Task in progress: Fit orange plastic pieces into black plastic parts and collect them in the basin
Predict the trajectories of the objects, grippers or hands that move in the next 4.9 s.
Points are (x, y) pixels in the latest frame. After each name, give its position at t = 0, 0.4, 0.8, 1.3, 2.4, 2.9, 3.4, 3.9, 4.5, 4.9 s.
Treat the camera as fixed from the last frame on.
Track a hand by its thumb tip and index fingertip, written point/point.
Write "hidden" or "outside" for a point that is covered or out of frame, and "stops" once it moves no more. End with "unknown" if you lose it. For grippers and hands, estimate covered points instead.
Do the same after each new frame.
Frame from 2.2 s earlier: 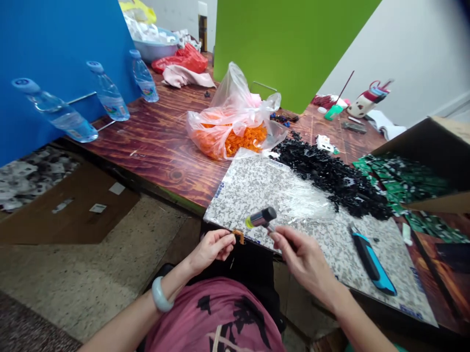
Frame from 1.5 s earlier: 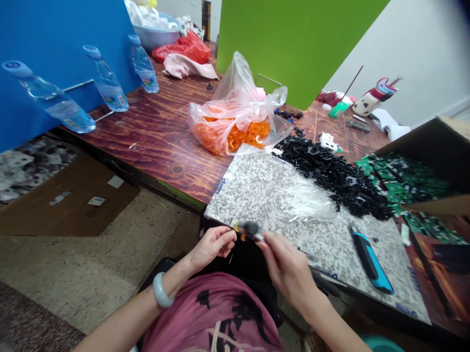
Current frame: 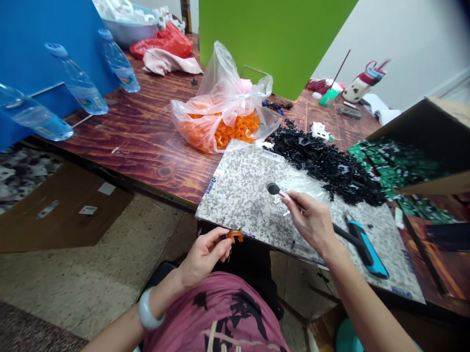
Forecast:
small hammer with black handle: (312, 215) (283, 243) (282, 245) (369, 200) (360, 200) stops
orange and black plastic assembly: (235, 236) (229, 231) (229, 232) (243, 243) (271, 266) outside hidden hidden hidden hidden
black plastic part: hidden hidden hidden hidden hidden hidden hidden hidden (348, 171) (265, 176)
left hand: (232, 241)/(236, 243) (227, 231)/(227, 239) (227, 231)/(227, 239) (237, 251)/(245, 247) (265, 271)/(268, 270) (252, 261)/(256, 257) (245, 260)/(250, 255) (241, 239)/(247, 239) (251, 233)/(257, 237) (249, 228)/(255, 234)
right hand: (284, 200)/(282, 198) (268, 234)/(260, 228) (266, 235)/(258, 228) (341, 178)/(340, 179) (279, 273)/(274, 270) outside (359, 187)/(357, 187) (379, 182)/(382, 180) (353, 166)/(341, 174) (272, 171)/(273, 184)

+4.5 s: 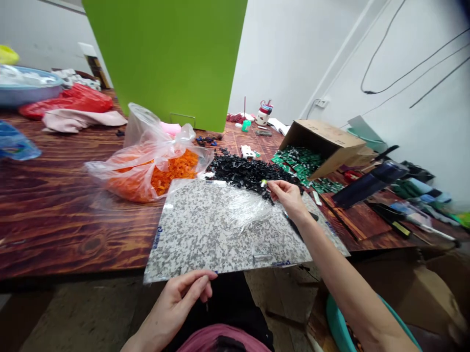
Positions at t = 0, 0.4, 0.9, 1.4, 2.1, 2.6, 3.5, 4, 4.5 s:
black plastic part: (267, 185) (210, 211) (203, 249) (207, 255) (209, 249) (209, 251) (214, 249) (212, 252) (212, 260)
left hand: (207, 278)/(217, 276) (204, 273)/(214, 274) (198, 245)/(209, 248) (199, 254)/(208, 255) (204, 255)/(209, 276) (204, 258)/(212, 276) (210, 255)/(219, 269) (208, 255)/(214, 264) (210, 266)/(211, 286)
right hand: (267, 182)/(266, 188) (213, 205)/(220, 214) (213, 244)/(210, 245) (258, 228)/(258, 229) (214, 264)/(211, 268) (214, 265)/(212, 268) (215, 265)/(212, 266) (216, 262)/(220, 264) (222, 264)/(216, 260)

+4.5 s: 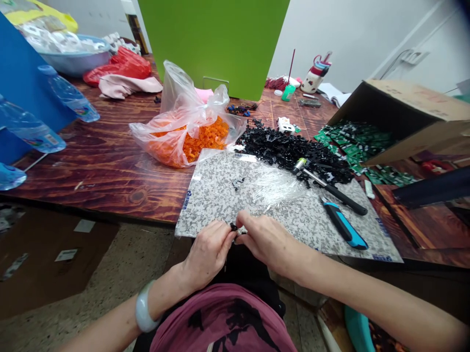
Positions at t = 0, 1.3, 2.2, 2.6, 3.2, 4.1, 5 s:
black plastic part: (235, 228) (230, 235) (232, 227) (232, 218) (229, 229) (208, 204) (206, 202)
left hand: (233, 233)/(232, 250) (229, 237)/(228, 253) (229, 221)/(235, 233) (238, 228)/(241, 228) (229, 235)/(228, 251) (202, 207)/(210, 217) (200, 205)/(209, 214)
right hand: (244, 234)/(238, 229) (235, 246)/(242, 250) (242, 233)/(240, 237) (238, 233)/(236, 235) (235, 230)/(231, 232) (199, 149)/(209, 130) (208, 154)/(210, 156)

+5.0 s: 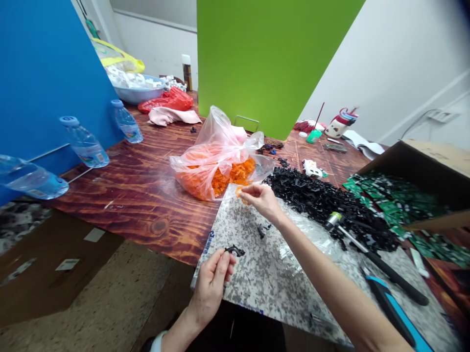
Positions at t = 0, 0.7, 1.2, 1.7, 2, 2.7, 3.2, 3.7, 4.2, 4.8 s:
black plastic part: (234, 251) (238, 253) (234, 249) (242, 260) (243, 260) (250, 272) (253, 288) (252, 295) (256, 298) (277, 330)
curved orange plastic piece: (241, 192) (243, 216) (253, 216) (246, 260) (245, 263) (250, 277) (254, 294) (252, 299) (256, 302) (277, 333)
curved orange plastic piece: (239, 193) (244, 221) (257, 228) stops
curved orange plastic piece: (239, 191) (241, 213) (249, 209) stops
left hand: (229, 255)/(235, 266) (234, 256)/(238, 265) (230, 254)/(236, 258) (238, 264)/(245, 275) (238, 266)/(246, 280) (245, 280)/(255, 293) (248, 293)/(255, 317) (248, 304)/(250, 325) (250, 307)/(254, 321) (272, 338)/outside
right hand: (239, 193)/(240, 194) (242, 212)/(237, 213) (257, 221)/(252, 219) (256, 267)/(252, 260) (258, 269)/(252, 264) (262, 279)/(253, 272) (263, 294)/(253, 288) (261, 305)/(254, 302) (265, 309)/(261, 309) (289, 346)/(281, 342)

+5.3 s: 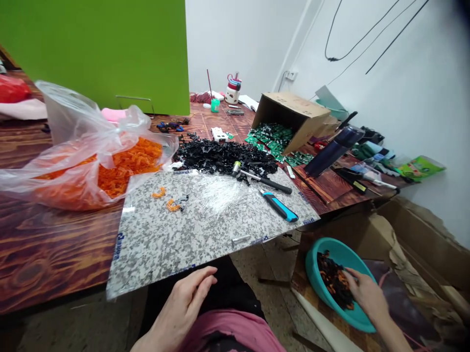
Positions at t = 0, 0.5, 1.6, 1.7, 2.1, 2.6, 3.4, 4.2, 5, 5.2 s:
black plastic part: hidden hidden (187, 213) (176, 227) (162, 255) (162, 261) (155, 253) (159, 251) (161, 254) (167, 256)
left hand: (210, 280)/(218, 273) (193, 288)/(203, 279) (173, 267)/(185, 252) (171, 262)/(178, 242) (158, 257)/(168, 250) (153, 262)/(165, 259) (144, 256)/(158, 252) (150, 258)/(165, 245) (160, 259)/(170, 268) (164, 261)/(169, 278)
right hand: (341, 267)/(342, 273) (266, 179)/(264, 177) (196, 212)/(198, 208) (185, 230)/(187, 226) (164, 232)/(167, 236) (201, 201)/(203, 203) (176, 244)/(173, 243) (165, 264)/(160, 267) (164, 266)/(168, 264) (175, 262)/(174, 258)

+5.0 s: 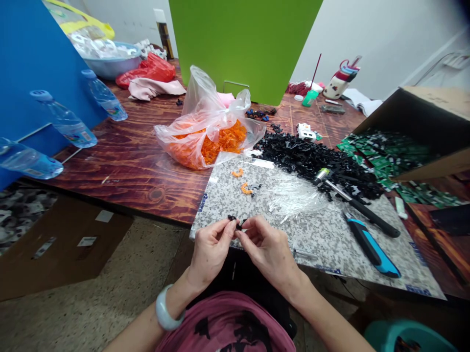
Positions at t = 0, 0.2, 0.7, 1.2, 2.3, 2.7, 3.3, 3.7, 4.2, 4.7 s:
black plastic part: (237, 222) (240, 227) (237, 234) (236, 244) (233, 237) (230, 236) (234, 228) (234, 226) (239, 230) (240, 237)
left hand: (236, 226)/(240, 237) (238, 229)/(238, 245) (236, 240)/(234, 258) (238, 245)/(234, 260) (236, 240)/(230, 258) (233, 240)/(228, 259) (232, 232)/(232, 247) (235, 232)/(239, 236) (240, 236)/(240, 243) (241, 242)/(239, 258)
right hand: (239, 234)/(242, 234) (244, 234)/(245, 232) (244, 242)/(240, 235) (238, 255)/(244, 259) (237, 249)/(241, 250) (236, 247)/(238, 252) (241, 241)/(241, 241) (240, 239)/(241, 238) (247, 231)/(245, 232) (244, 234)/(247, 246)

